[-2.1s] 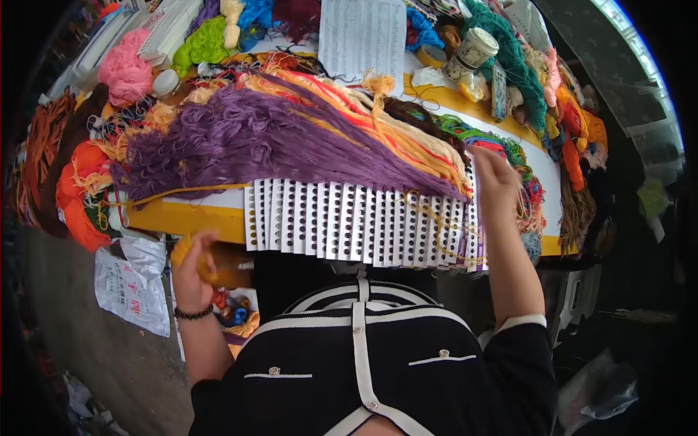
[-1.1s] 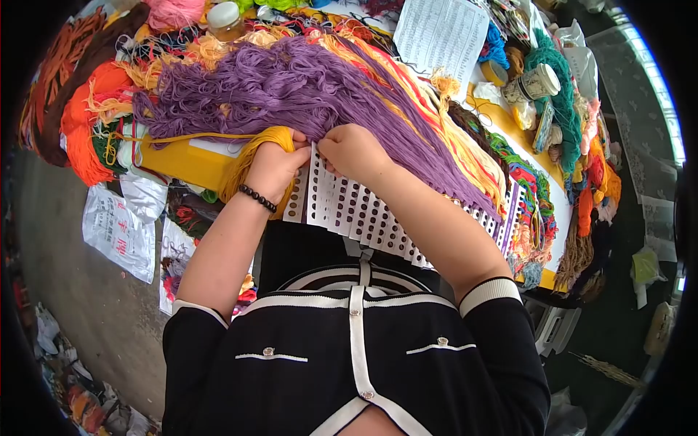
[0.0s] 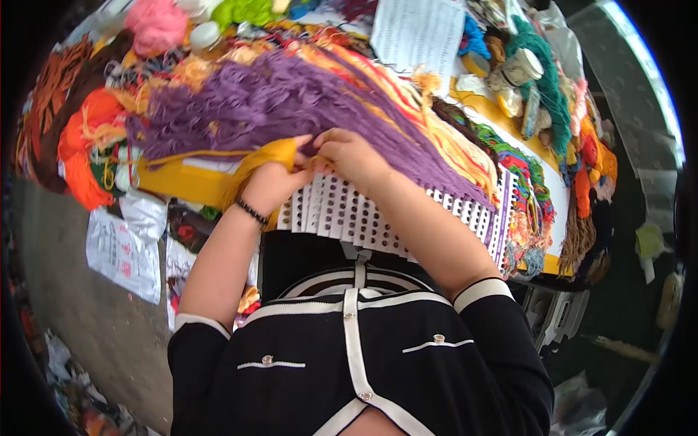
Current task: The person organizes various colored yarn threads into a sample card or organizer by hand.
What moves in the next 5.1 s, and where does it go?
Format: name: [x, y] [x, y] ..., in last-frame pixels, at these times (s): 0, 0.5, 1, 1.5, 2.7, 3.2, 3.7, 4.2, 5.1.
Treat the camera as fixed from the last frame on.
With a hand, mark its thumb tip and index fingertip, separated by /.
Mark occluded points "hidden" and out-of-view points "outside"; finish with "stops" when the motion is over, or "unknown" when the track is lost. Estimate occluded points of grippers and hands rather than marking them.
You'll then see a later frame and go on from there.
mustard yellow yarn bundle: [275, 154] [137, 176] [243, 203] [246, 207] [267, 152] [269, 147] [269, 146] [142, 171] [241, 292]
mustard yellow yarn strand: [321, 162] [216, 148] [204, 160] [204, 160] hidden hidden hidden hidden hidden
mustard yellow yarn strand: hidden hidden hidden hidden [429, 168] [426, 168] [424, 170] [225, 144] hidden
left hand: [311, 170]/[311, 144] [122, 150]/[129, 142] [270, 212]/[279, 174] [264, 215]/[278, 186] [305, 162]/[304, 153] [306, 159]/[302, 149] [310, 153]/[307, 142] [123, 135]/[135, 121] [244, 282]/[261, 251]
right hand: [321, 149]/[315, 146] [319, 159]/[315, 158] [275, 206]/[268, 208] [286, 204]/[277, 206] [324, 162]/[327, 167] [320, 157]/[326, 166] [335, 151]/[329, 150] [331, 158]/[327, 156] [290, 314]/[290, 305]

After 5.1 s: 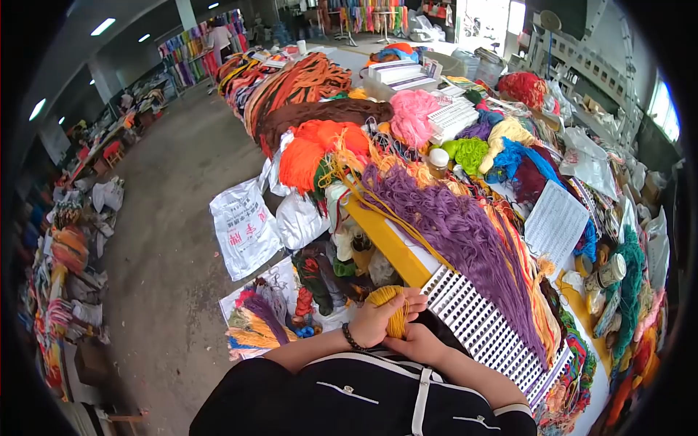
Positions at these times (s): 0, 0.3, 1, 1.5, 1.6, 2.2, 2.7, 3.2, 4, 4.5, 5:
mustard yellow yarn bundle: [387, 300] [379, 323] [365, 333] [371, 340] [376, 340] [400, 328] [420, 284] [424, 284] [445, 253] stops
mustard yellow yarn strand: hidden hidden hidden hidden hidden hidden hidden [470, 283] [525, 318] stops
left hand: [399, 293]/[416, 288] [377, 297]/[402, 295] [384, 340]/[397, 339] [392, 349]/[406, 337] [395, 350]/[409, 335] [423, 340]/[433, 327] [434, 295]/[449, 284] [425, 273]/[441, 267] [462, 265]/[463, 267] [464, 278]/[463, 271] [469, 271]/[471, 267]
right hand: [386, 344]/[387, 342] [381, 357]/[384, 354] [407, 331]/[399, 343] [400, 348]/[392, 350] [404, 347]/[395, 349] [426, 339]/[420, 339] [451, 299]/[444, 294] [491, 276]/[484, 276] [471, 282]/[467, 289] [471, 278]/[471, 284] [482, 279]/[479, 277]

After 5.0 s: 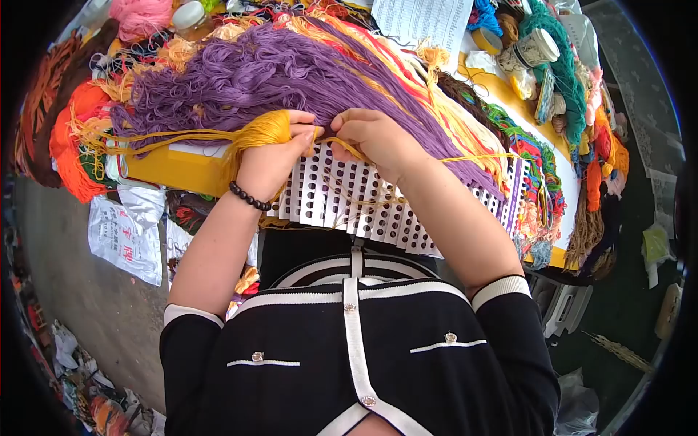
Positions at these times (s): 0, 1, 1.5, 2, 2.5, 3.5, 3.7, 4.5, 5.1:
mustard yellow yarn bundle: [265, 130] [170, 175] [247, 185] [250, 190] [201, 223] [282, 130] [272, 130] [139, 156] [253, 190]
mustard yellow yarn strand: [447, 160] [179, 136] hidden hidden hidden hidden hidden hidden hidden
mustard yellow yarn strand: hidden hidden hidden hidden [436, 195] [462, 162] [464, 162] [230, 125] [177, 121]
left hand: [312, 133]/[313, 121] [196, 157]/[209, 152] [282, 194]/[298, 154] [285, 194]/[298, 154] [158, 201]/[164, 171] [327, 142]/[322, 134] [318, 146]/[313, 132] [118, 111]/[126, 96] [293, 197]/[297, 147]
right hand: [339, 133]/[333, 131] [329, 110]/[327, 102] [289, 186]/[281, 189] [291, 188]/[283, 190] [584, 139]/[575, 145] [339, 136]/[350, 147] [348, 134]/[350, 135] [349, 143]/[346, 138] [290, 182]/[282, 187]

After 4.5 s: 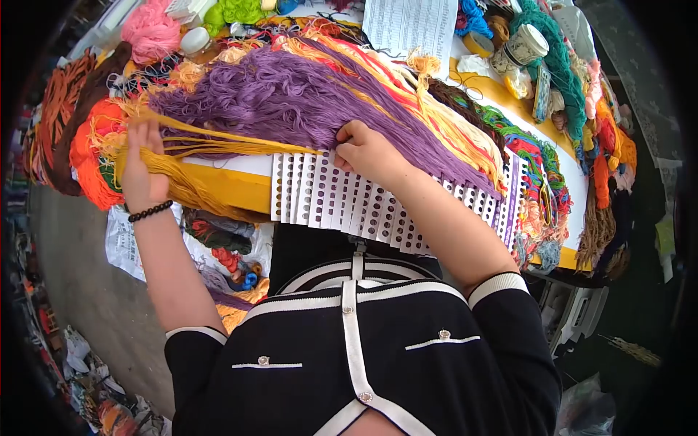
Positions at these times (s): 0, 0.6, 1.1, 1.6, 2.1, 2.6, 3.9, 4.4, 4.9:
mustard yellow yarn bundle: [155, 166] [250, 192] [243, 196] [253, 195] [261, 195] [219, 239] [118, 266] [114, 210] [173, 176]
mustard yellow yarn strand: [229, 136] [185, 134] [185, 134] hidden hidden hidden hidden hidden hidden
mustard yellow yarn strand: hidden hidden hidden hidden hidden [270, 250] [380, 159] hidden hidden
left hand: [136, 126]/[143, 113] [284, 197]/[287, 154] [271, 199]/[286, 168] [285, 195]/[299, 166] [293, 196]/[309, 169] [202, 212]/[209, 185] [107, 246]/[115, 235] [116, 185]/[129, 176] [192, 161]/[204, 149]
right hand: [342, 151]/[341, 147] [281, 183]/[275, 188] [285, 192]/[277, 192] [290, 193]/[282, 197] [312, 181]/[309, 186] [354, 151]/[357, 162] [567, 86]/[555, 76] [584, 78]/[576, 64] [468, 120]/[464, 116]

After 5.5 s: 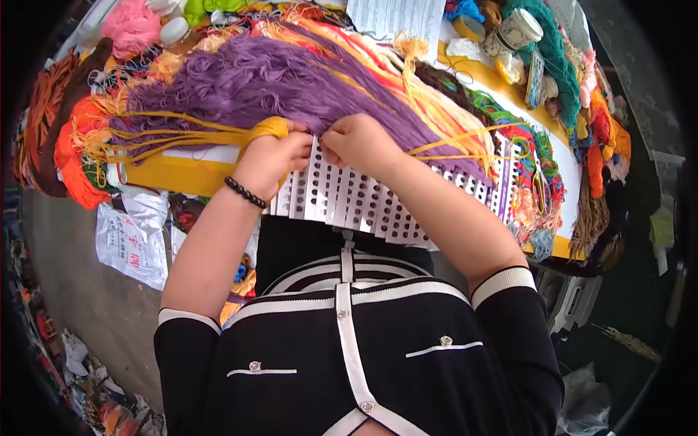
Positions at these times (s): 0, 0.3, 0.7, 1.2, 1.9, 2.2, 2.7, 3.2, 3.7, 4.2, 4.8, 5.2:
mustard yellow yarn bundle: [266, 130] [270, 128] [257, 123] [196, 119] [232, 187] [228, 191] [238, 191] [151, 208] [266, 136] [284, 126] [283, 124] [176, 128]
mustard yellow yarn strand: [447, 142] [443, 140] [441, 141] [272, 125] [198, 124] hidden hidden hidden hidden hidden hidden hidden
mustard yellow yarn strand: hidden hidden hidden hidden hidden hidden hidden [532, 135] [454, 153] [452, 153] [460, 155] [260, 121]
left hand: [304, 132]/[305, 131] [316, 139]/[315, 131] [301, 133]/[297, 120] [222, 108]/[231, 98] [272, 191]/[279, 145] [261, 199]/[279, 160] [273, 193]/[284, 156] [135, 177]/[142, 152] [298, 135]/[308, 131] [329, 140]/[327, 130] [331, 137]/[333, 121] [192, 104]/[196, 86]
right hand: [328, 140]/[331, 152] [328, 137]/[330, 151] [338, 138]/[336, 133] [332, 143]/[329, 140] [266, 189]/[261, 192] [274, 191]/[264, 194] [278, 185]/[273, 188] [592, 105]/[589, 97] [351, 118]/[352, 116] [343, 137]/[346, 151] [357, 133]/[351, 131] [347, 143]/[346, 138]

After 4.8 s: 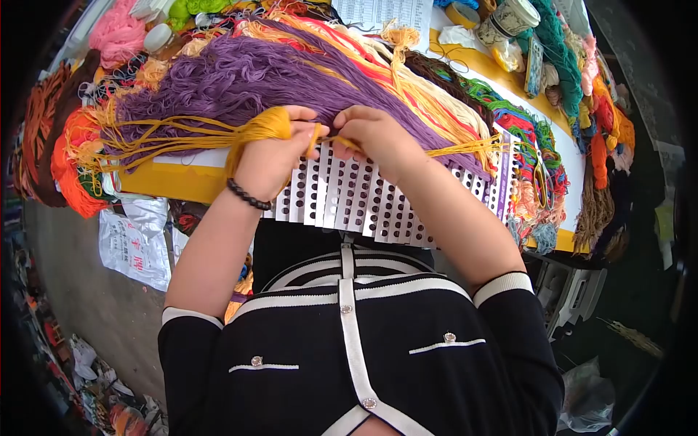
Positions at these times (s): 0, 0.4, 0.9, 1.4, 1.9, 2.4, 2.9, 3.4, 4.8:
mustard yellow yarn bundle: [265, 125] [159, 137] [220, 203] [221, 213] [216, 214] [137, 231] [270, 132] [282, 127] [250, 195]
mustard yellow yarn strand: [453, 149] [241, 124] hidden hidden hidden hidden hidden hidden hidden
mustard yellow yarn strand: hidden hidden hidden hidden hidden [490, 145] [457, 155] [453, 155] hidden
left hand: [314, 136]/[316, 119] [172, 113]/[176, 93] [261, 210]/[274, 162] [258, 222]/[268, 177] [246, 199]/[265, 180] [102, 210]/[107, 198] [308, 132]/[316, 134] [326, 144]/[323, 135] [296, 201]/[301, 154]
right hand: [342, 130]/[335, 128] [333, 140]/[332, 135] [262, 209]/[256, 207] [270, 216]/[261, 223] [269, 207]/[260, 206] [631, 126]/[625, 116] [340, 145]/[340, 153] [338, 138]/[346, 147] [288, 196]/[284, 195]

